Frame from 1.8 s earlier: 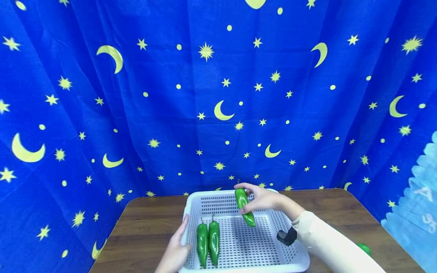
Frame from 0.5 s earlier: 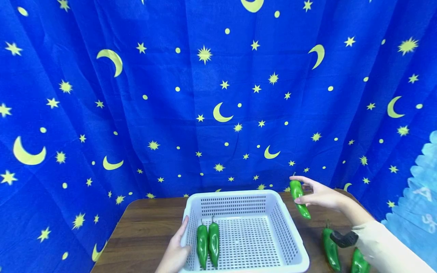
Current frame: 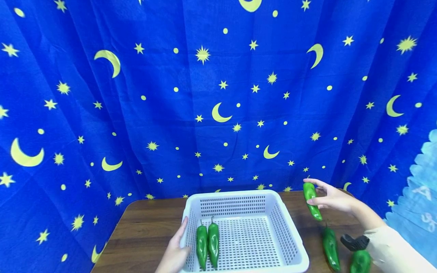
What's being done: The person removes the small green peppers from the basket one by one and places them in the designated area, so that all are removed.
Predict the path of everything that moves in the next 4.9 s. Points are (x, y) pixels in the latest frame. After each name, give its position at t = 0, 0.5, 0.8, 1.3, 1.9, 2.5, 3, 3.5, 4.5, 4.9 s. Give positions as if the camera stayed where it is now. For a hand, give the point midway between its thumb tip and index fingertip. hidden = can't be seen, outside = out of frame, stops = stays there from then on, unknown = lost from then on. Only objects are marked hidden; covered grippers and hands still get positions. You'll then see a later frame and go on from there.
small green pepper: (312, 200) (315, 209) (314, 217) (310, 227) (307, 232) (306, 235) (305, 234) (307, 234) (301, 228) (301, 228)
right hand: (304, 191) (307, 199) (306, 207) (303, 217) (300, 222) (299, 226) (298, 226) (297, 224) (262, 182) (225, 201)

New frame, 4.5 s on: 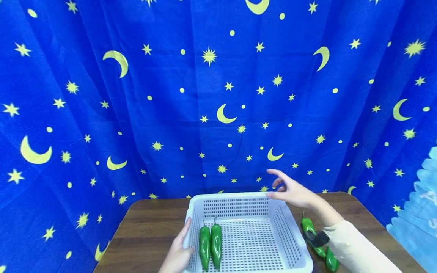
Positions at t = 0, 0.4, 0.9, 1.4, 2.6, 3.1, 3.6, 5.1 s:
small green pepper: (216, 244) (216, 244) (216, 244) (216, 244) (219, 244) (217, 226) (227, 209) (307, 200)
right hand: (266, 183) (229, 202) (213, 229) (210, 238) (212, 240) (212, 219) (221, 200) (304, 188)

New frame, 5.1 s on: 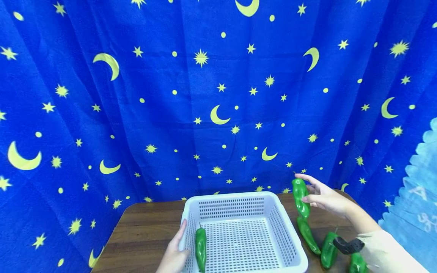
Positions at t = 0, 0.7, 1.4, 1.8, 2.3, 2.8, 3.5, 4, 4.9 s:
small green pepper: (301, 198) (322, 205) (321, 211) (320, 215) (320, 220) stops
right hand: (297, 187) (319, 195) (319, 204) (316, 208) (316, 213) (315, 214) unknown

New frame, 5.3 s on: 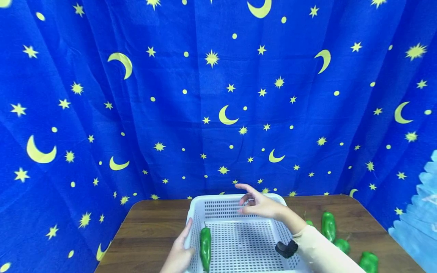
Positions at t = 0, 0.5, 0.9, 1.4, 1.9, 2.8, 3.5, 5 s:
small green pepper: (206, 248) (206, 248) (206, 248) (206, 248) (206, 247) (207, 247) (211, 235) (263, 205)
right hand: (235, 199) (215, 219) (209, 232) (206, 236) (202, 240) (200, 241) (204, 228) (259, 194)

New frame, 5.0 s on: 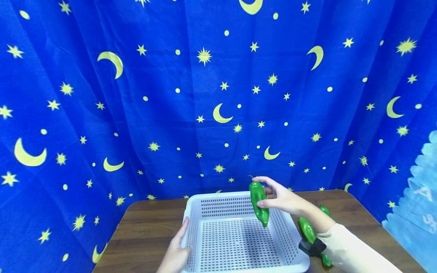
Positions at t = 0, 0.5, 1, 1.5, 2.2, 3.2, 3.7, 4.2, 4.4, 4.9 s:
small green pepper: (259, 202) (297, 207) (321, 226) (328, 251) (323, 270) (316, 271) stops
right hand: (254, 192) (293, 195) (317, 212) (324, 238) (323, 269) outside outside (313, 272) stops

